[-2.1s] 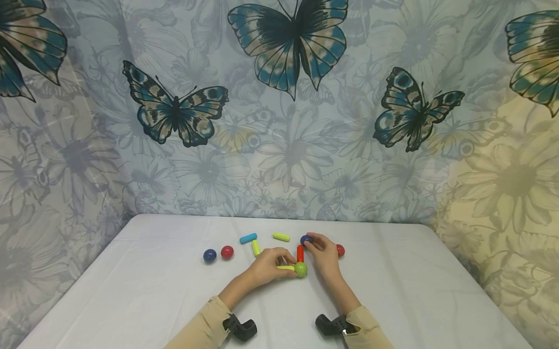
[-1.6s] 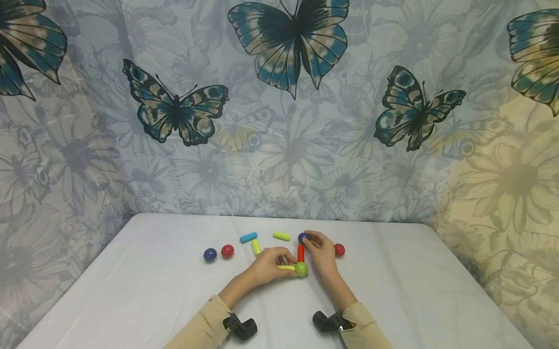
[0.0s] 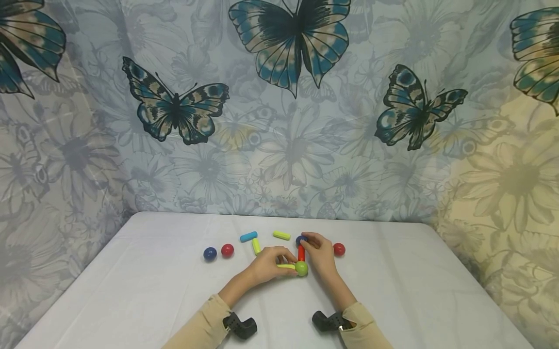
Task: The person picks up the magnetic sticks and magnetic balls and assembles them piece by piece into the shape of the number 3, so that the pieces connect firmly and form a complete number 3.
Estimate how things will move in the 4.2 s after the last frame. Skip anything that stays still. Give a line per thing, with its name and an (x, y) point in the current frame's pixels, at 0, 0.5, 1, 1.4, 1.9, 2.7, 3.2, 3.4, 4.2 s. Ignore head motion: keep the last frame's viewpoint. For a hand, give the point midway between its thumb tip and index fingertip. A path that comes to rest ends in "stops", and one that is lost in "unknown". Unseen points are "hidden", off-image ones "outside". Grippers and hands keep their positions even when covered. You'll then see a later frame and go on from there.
right hand: (309, 238) (309, 237) (307, 229) (301, 222) (291, 222) (284, 230) (285, 235) stops

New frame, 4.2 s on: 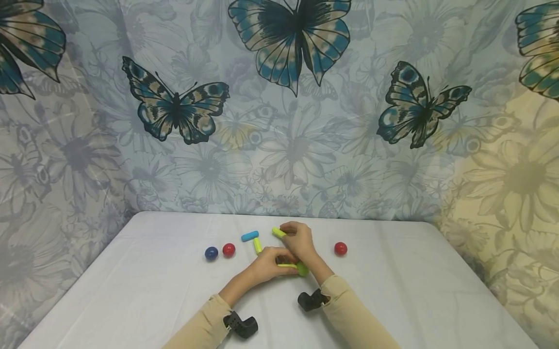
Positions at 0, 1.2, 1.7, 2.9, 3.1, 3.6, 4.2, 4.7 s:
lime green magnetic stick: (280, 234) (302, 226) stops
right hand: (290, 233) (313, 226) (314, 229) (310, 229) (311, 229) (315, 230) (320, 223) (338, 225)

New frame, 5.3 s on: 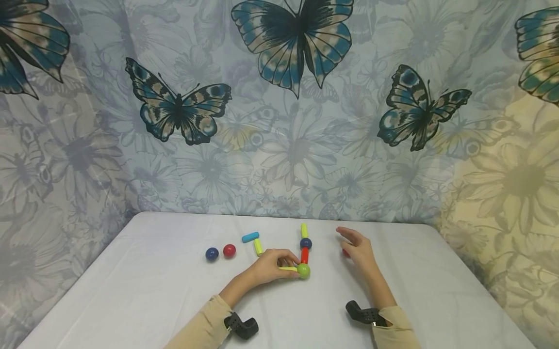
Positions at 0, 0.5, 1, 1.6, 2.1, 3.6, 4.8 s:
red magnetic ball: (344, 252) (345, 250) (344, 248) (343, 247) (343, 248) (314, 228) (305, 220)
left hand: (307, 271) (307, 271) (307, 258) (313, 260) stops
right hand: (349, 236) (349, 243) (347, 243) (346, 244) (347, 246) (321, 224) (312, 215)

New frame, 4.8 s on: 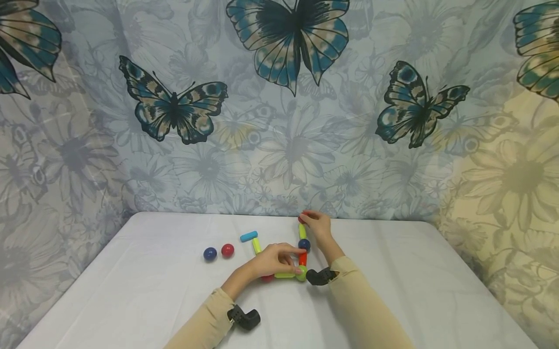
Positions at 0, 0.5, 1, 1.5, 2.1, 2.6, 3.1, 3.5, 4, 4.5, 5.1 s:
left hand: (310, 263) (310, 263) (310, 264) (311, 264) (311, 265) (310, 264) (294, 242) (274, 236) (267, 244) (269, 248) (274, 249)
right hand: (310, 214) (309, 215) (312, 217) (310, 220) (312, 221) (313, 234) (311, 238) stops

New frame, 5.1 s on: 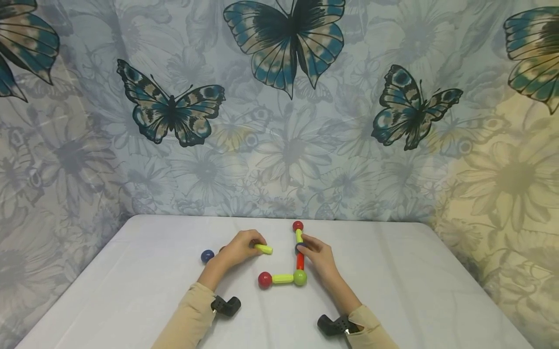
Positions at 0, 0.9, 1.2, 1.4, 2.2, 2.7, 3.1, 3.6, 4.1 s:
lime green magnetic stick: (264, 248) (274, 231) (275, 228) (276, 226) (283, 225) stops
left hand: (272, 250) (281, 233) (283, 229) (283, 228) (288, 227) (289, 227) (288, 229) (284, 226) (276, 226)

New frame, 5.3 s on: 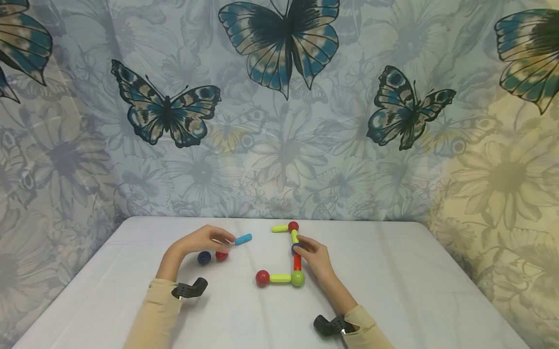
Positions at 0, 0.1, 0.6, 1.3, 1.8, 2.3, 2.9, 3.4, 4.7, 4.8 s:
red magnetic ball: (222, 254) (222, 254) (222, 254) (223, 254) (223, 253) (224, 253) (230, 247) (241, 231) (260, 225) (260, 225)
left hand: (238, 246) (237, 248) (233, 252) (234, 254) (234, 254) (235, 254) (242, 247) (252, 230) (270, 224) (271, 224)

